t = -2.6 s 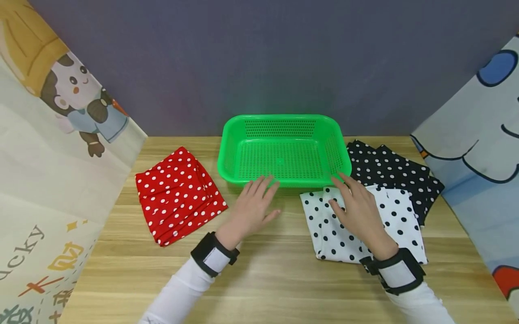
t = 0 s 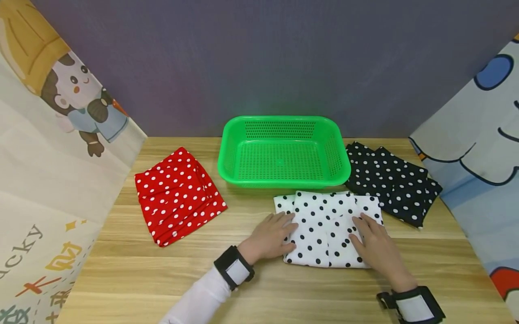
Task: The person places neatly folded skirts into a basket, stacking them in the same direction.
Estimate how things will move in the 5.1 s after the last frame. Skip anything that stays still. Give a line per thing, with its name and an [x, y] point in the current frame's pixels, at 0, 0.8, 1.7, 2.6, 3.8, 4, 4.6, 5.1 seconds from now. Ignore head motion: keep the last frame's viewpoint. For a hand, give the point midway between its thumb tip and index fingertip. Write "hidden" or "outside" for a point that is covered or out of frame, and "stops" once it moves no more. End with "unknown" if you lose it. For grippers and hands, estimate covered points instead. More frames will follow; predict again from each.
white polka dot skirt: [329, 229] [303, 229] [279, 227] stops
left hand: [300, 237] [272, 236] [246, 235] [240, 224] stops
right hand: [358, 229] [342, 227] [320, 224] [322, 216] [325, 216] [324, 216] [323, 217] [327, 219]

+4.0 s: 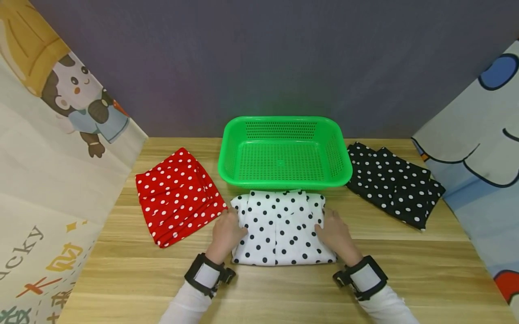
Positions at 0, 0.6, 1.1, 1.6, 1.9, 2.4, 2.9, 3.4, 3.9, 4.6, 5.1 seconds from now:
white polka dot skirt: [281, 229] [281, 229] [283, 229] [285, 231] [286, 228] [286, 228] [285, 213] [285, 193] [286, 172] [286, 149] [285, 145]
left hand: [239, 222] [242, 223] [243, 223] [243, 225] [244, 222] [243, 221] [242, 208] [242, 187] [244, 166] [245, 142] [246, 138]
right hand: [325, 218] [324, 218] [329, 220] [335, 224] [337, 222] [339, 222] [338, 208] [336, 185] [334, 163] [332, 138] [328, 134]

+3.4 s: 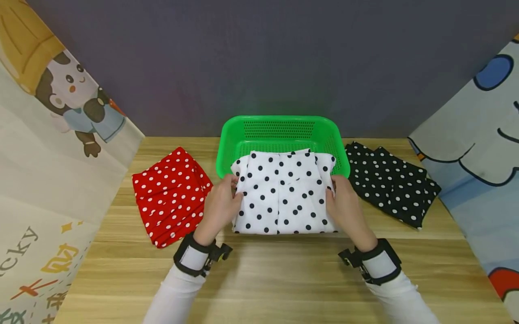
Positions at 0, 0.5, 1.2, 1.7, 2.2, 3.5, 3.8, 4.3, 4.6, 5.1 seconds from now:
white polka dot skirt: [283, 193] [284, 172] [284, 148] [283, 144] [281, 150] [280, 157] stops
left hand: [240, 186] [242, 165] [243, 141] [244, 138] [246, 144] [252, 145] [252, 146] [251, 148] [249, 149] [245, 154]
right hand: [334, 185] [333, 162] [330, 138] [326, 133] [320, 141] [308, 153] [307, 149] [310, 149] stops

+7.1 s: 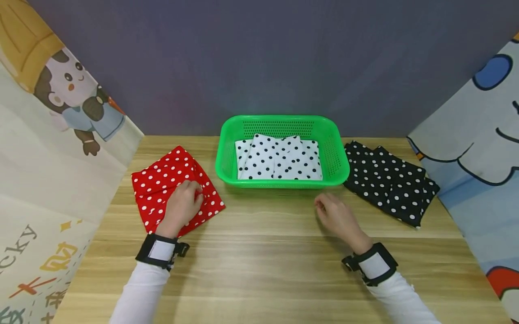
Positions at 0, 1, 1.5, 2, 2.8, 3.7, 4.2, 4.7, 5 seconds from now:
red polka dot skirt: [174, 194] [175, 195] [181, 201] [191, 209] [208, 220] [230, 229] [244, 230] [258, 231] [265, 233]
left hand: [201, 196] [164, 198] [171, 205] [180, 218] [197, 228] [220, 242] [208, 229] [221, 237] [230, 240]
right hand: [322, 207] [307, 215] [300, 216] [285, 221] [259, 230] [264, 240] [280, 241] [292, 235] [300, 233]

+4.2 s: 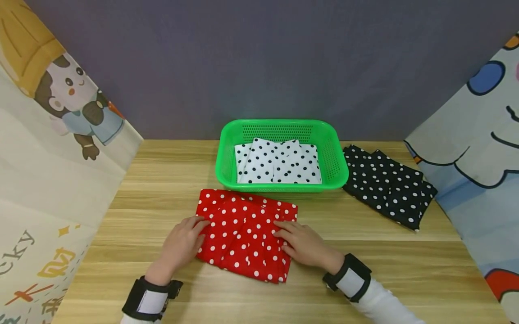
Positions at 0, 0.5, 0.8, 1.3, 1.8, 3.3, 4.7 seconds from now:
red polka dot skirt: [245, 234] [258, 235] [266, 236] [275, 236] [281, 237] stops
left hand: [208, 233] [221, 241] [230, 243] [239, 244] [247, 245] [243, 232] [248, 232]
right hand: [280, 244] [292, 238] [300, 236] [309, 235] [315, 234] [330, 229] [325, 228]

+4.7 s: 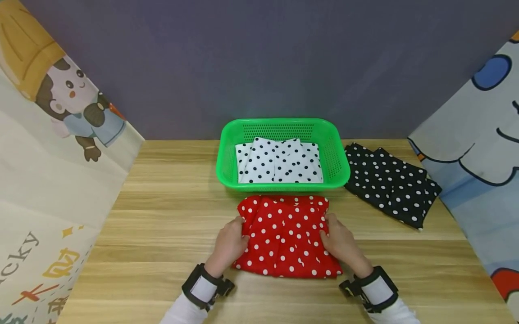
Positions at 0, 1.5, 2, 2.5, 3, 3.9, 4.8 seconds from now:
red polka dot skirt: [285, 237] [286, 226] [285, 209] [284, 192] [285, 174] [284, 154] [282, 147]
left hand: [248, 232] [245, 229] [243, 212] [244, 191] [246, 172] [246, 150] [248, 146]
right hand: [327, 228] [333, 222] [332, 204] [330, 183] [330, 165] [326, 139] [321, 135]

